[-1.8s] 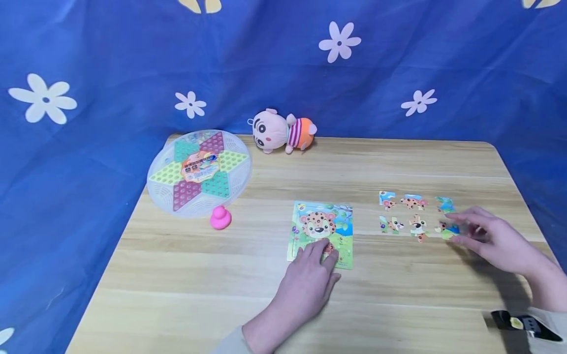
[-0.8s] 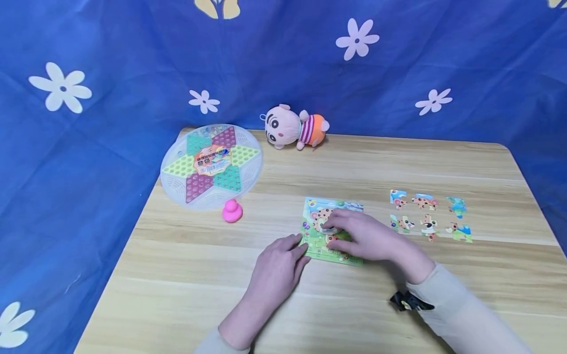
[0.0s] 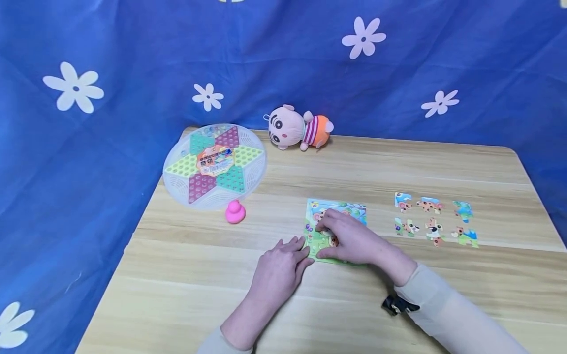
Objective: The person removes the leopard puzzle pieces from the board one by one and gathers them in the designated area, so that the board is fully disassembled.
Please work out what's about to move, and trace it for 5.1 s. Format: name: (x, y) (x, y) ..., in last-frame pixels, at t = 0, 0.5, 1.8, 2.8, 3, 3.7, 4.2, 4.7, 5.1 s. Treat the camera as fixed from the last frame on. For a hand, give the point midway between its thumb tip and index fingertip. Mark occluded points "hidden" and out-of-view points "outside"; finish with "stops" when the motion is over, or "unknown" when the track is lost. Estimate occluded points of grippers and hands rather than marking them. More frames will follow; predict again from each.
left hand: (297, 255) (296, 255) (296, 255) (330, 271) (336, 267) (340, 267) (331, 266) (339, 268) (339, 272)

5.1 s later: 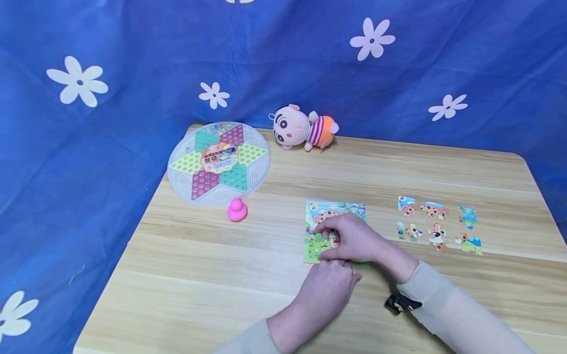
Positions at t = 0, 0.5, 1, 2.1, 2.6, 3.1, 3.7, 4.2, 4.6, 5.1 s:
green corner puzzle piece: (317, 247) (318, 247) (319, 244) (335, 227) (369, 219) (405, 229) (414, 254) (414, 259) (414, 259) hidden
left hand: (340, 274) (340, 276) (341, 274) (332, 267) (336, 268) (333, 268) (331, 268) (330, 267) (331, 261) (318, 253)
right hand: (301, 247) (300, 247) (299, 245) (319, 227) (354, 220) (390, 231) (396, 254) (396, 258) (393, 258) (358, 251)

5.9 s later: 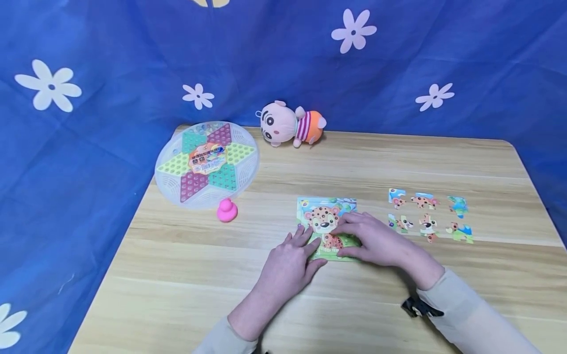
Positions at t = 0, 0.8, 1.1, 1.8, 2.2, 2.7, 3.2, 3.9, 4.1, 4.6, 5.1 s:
left hand: (309, 251) (322, 263) (336, 266) (340, 265) (342, 269) (340, 269) (347, 270) stops

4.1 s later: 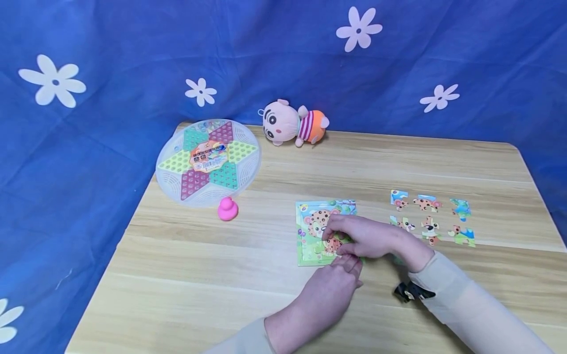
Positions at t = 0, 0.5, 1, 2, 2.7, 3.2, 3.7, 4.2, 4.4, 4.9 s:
leopard body puzzle piece: (331, 246) (332, 247) (332, 247) (334, 245) (338, 241) (363, 240) (396, 244) (426, 244) (437, 250) (443, 261)
right hand: (316, 247) (314, 246) (315, 245) (318, 241) (324, 236) (350, 230) (382, 234) (412, 235) (423, 240) (429, 251)

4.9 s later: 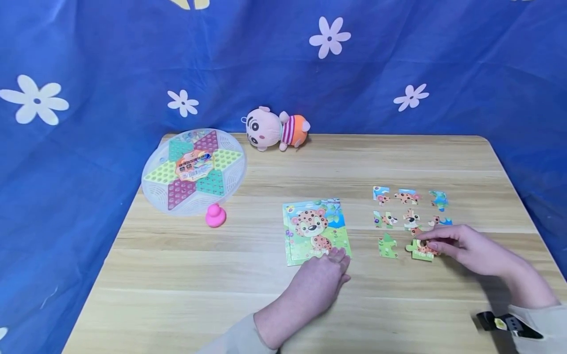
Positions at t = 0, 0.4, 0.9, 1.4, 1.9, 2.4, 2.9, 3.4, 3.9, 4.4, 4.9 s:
green corner puzzle piece with leopard tail: (340, 241) (340, 241) (340, 241) (340, 241) (340, 241) (336, 241) (335, 243) (335, 243) (335, 242) (356, 237) (404, 238)
left hand: (336, 269) (336, 268) (334, 268) (312, 252) (298, 249) stops
right hand: (410, 242) (410, 246) (409, 245) (365, 241) (320, 241) (318, 243) (318, 245) (317, 246) (320, 242) (345, 237) (391, 237)

